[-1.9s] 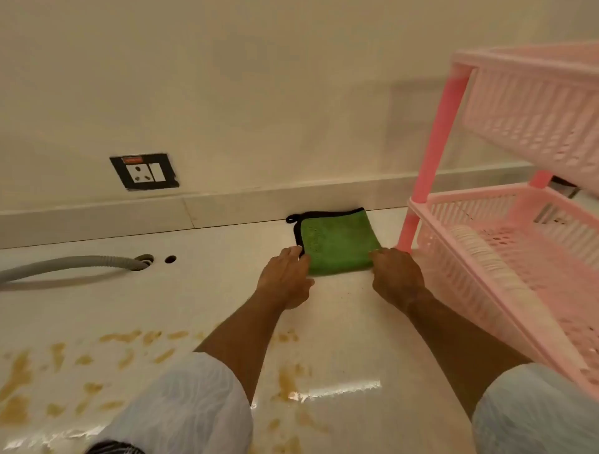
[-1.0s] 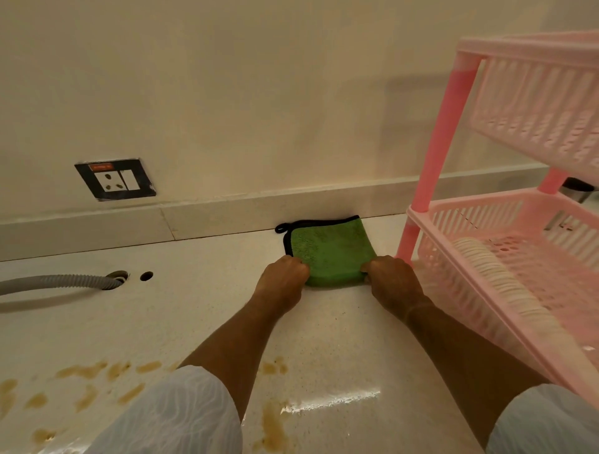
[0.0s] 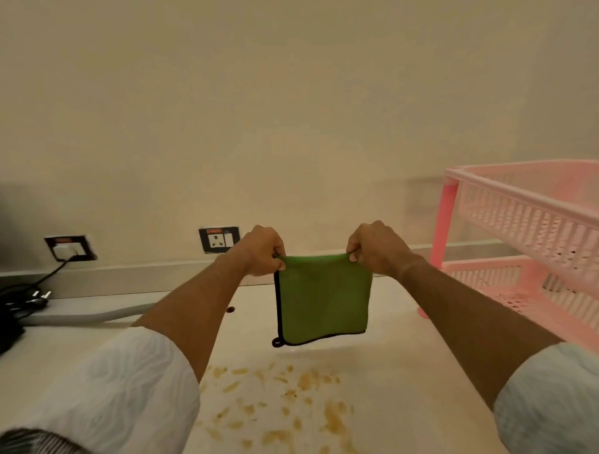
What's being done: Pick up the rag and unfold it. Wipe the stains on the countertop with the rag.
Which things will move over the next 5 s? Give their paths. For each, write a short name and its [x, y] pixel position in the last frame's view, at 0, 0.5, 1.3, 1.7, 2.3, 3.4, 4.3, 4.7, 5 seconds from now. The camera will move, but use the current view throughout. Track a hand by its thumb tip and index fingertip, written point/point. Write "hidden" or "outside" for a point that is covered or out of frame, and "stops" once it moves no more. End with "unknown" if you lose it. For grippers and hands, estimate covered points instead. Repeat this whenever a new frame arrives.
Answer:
green rag with black trim: [323, 298] [204, 307] [80, 372] [85, 409] [99, 403] [133, 428] [181, 405] [207, 428] [200, 428]
left hand: [278, 266]/[278, 259] [160, 271]/[160, 264] [27, 379]/[34, 380] [26, 414]/[46, 396] [25, 410]/[43, 374] [33, 412]/[43, 376] [33, 412]/[50, 378] [36, 411]/[52, 378] [95, 401]/[106, 361]
right hand: [355, 256]/[347, 253] [241, 260]/[239, 254] [115, 378]/[109, 376] [97, 398]/[107, 401] [48, 399]/[89, 361] [84, 423]/[126, 376] [135, 395]/[176, 359] [163, 413]/[202, 373] [152, 431]/[188, 384]

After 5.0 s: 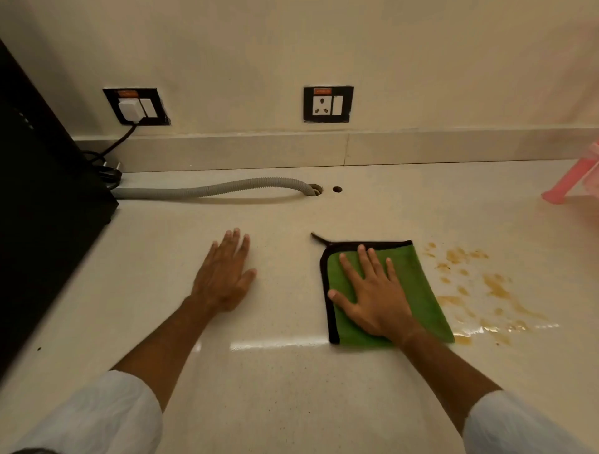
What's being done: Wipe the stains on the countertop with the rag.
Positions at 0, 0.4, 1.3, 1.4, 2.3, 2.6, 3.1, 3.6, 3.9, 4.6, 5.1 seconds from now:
green rag with black trim: [382, 292] [414, 287] [424, 288] [437, 310] [492, 304] [476, 273] [518, 277] [462, 290] [440, 265] [410, 281] [413, 281]
left hand: [258, 268]/[248, 232] [314, 281]/[302, 244] [313, 283]/[302, 249] [314, 283]/[302, 249] [314, 283]/[302, 249] [314, 282]/[302, 248] [318, 282]/[303, 248] [319, 281]/[303, 247] [316, 282]/[302, 247] [313, 282]/[301, 247] [362, 279]/[354, 246]
right hand: [334, 293]/[346, 255] [368, 268]/[384, 241] [379, 284]/[388, 250] [392, 306]/[397, 266] [443, 279]/[470, 255] [432, 263]/[447, 235] [473, 257]/[492, 233] [424, 284]/[425, 247] [401, 249]/[417, 225] [372, 264]/[390, 236] [437, 277]/[431, 263]

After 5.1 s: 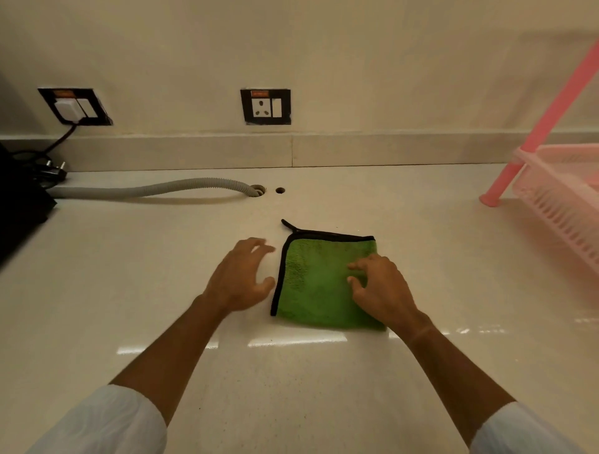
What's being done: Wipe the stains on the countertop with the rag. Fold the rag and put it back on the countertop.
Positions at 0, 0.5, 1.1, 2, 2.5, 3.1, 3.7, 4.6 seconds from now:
green rag with black trim: [329, 281] [330, 280] [331, 277] [350, 234] [418, 201] [444, 157] [432, 198] [419, 203]
left hand: [273, 279]/[273, 247] [296, 316]/[301, 301] [290, 301]/[292, 303] [317, 208]/[321, 203] [391, 160]/[393, 155] [420, 121]/[420, 121] [415, 218]/[417, 218] [422, 208]/[408, 181]
right hand: [350, 277]/[349, 264] [364, 324]/[358, 319] [378, 315]/[374, 325] [409, 214]/[396, 209] [484, 159]/[473, 153] [503, 118]/[490, 117] [477, 218]/[474, 216] [420, 203]/[428, 181]

